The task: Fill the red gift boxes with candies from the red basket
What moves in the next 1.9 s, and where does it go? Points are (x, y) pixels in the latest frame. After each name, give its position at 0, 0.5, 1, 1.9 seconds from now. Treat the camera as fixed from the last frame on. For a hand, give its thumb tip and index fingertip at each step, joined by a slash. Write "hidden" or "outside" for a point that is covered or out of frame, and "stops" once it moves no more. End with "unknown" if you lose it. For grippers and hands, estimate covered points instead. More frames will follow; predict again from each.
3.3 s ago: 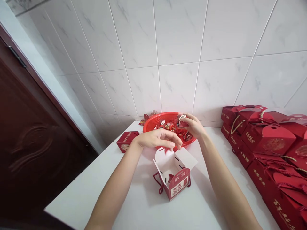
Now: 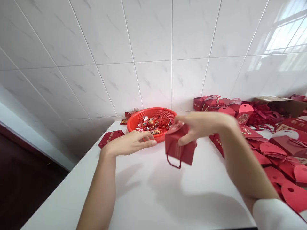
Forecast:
left hand: (158, 141)/(152, 145) (157, 147)/(154, 140) (155, 145)/(152, 139) (144, 143)/(144, 142)

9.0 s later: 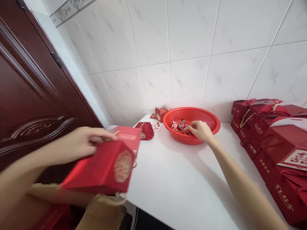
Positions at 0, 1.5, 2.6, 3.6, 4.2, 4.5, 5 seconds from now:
dark red gift box with gold emblem and tan rope handles: (103, 168) (174, 153) (169, 146) (168, 148) (171, 157) (173, 179) (162, 174)
light red gift box with double happiness panel: (126, 138) (149, 137) stops
left hand: (111, 145)/(122, 140) (172, 162)/(170, 138) (169, 159)/(169, 132) (154, 143)/(162, 126) (163, 152)/(167, 146) (166, 160)/(174, 152) (170, 173)/(177, 176)
right hand: (189, 127)/(191, 131) (174, 147)/(175, 139) (175, 148)/(178, 126) (173, 153)/(173, 133) (179, 165)/(172, 137) (188, 188)/(173, 140) (184, 182)/(171, 142)

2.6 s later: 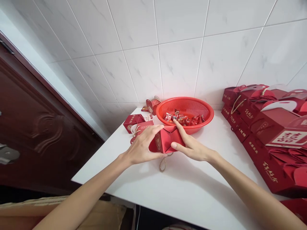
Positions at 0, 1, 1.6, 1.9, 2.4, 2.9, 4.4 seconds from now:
dark red gift box with gold emblem and tan rope handles: (166, 140) (164, 143) (169, 151) (174, 173) (164, 172) (168, 173) (171, 166)
left hand: (167, 154)/(165, 125) (150, 139)/(156, 120) (161, 148)/(164, 140) (165, 155)/(171, 146) (171, 170)/(179, 173) (172, 166)/(180, 158) (164, 156)/(174, 152)
right hand: (173, 142)/(174, 118) (171, 148)/(169, 126) (178, 158)/(168, 129) (189, 180)/(170, 133) (185, 175)/(167, 136) (182, 171)/(163, 143) (182, 162)/(182, 161)

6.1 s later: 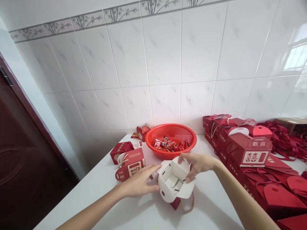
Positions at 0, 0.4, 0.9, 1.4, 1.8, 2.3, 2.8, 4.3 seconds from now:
dark red gift box with gold emblem and tan rope handles: (174, 184) (175, 173) stops
left hand: (162, 189)/(163, 165) (171, 148)/(168, 154) (170, 156)/(171, 151) (171, 157)/(169, 152) (170, 156)/(169, 153) (167, 156)/(170, 155) (172, 143)/(171, 141) unknown
right hand: (186, 182)/(179, 164) (174, 139)/(175, 139) (179, 156)/(173, 147) unknown

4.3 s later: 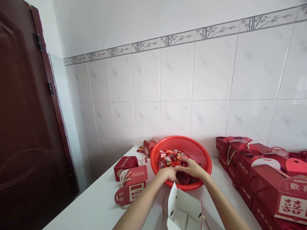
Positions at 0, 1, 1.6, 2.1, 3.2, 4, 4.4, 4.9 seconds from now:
red plastic basket: hidden (181, 162) (181, 162) (181, 162) (181, 162) (182, 155) (186, 151) (185, 152)
handful of red and gold wrapped candies: (181, 164) (178, 154) (190, 153) (190, 153) (193, 152) (192, 160) (194, 157) (194, 155)
right hand: (176, 167)/(177, 163) (181, 155)/(183, 160) (188, 153)/(188, 154) (186, 151)/(187, 151) (193, 148)/(195, 150) (190, 154)/(194, 159) (192, 152)/(195, 156) (193, 149)/(194, 150)

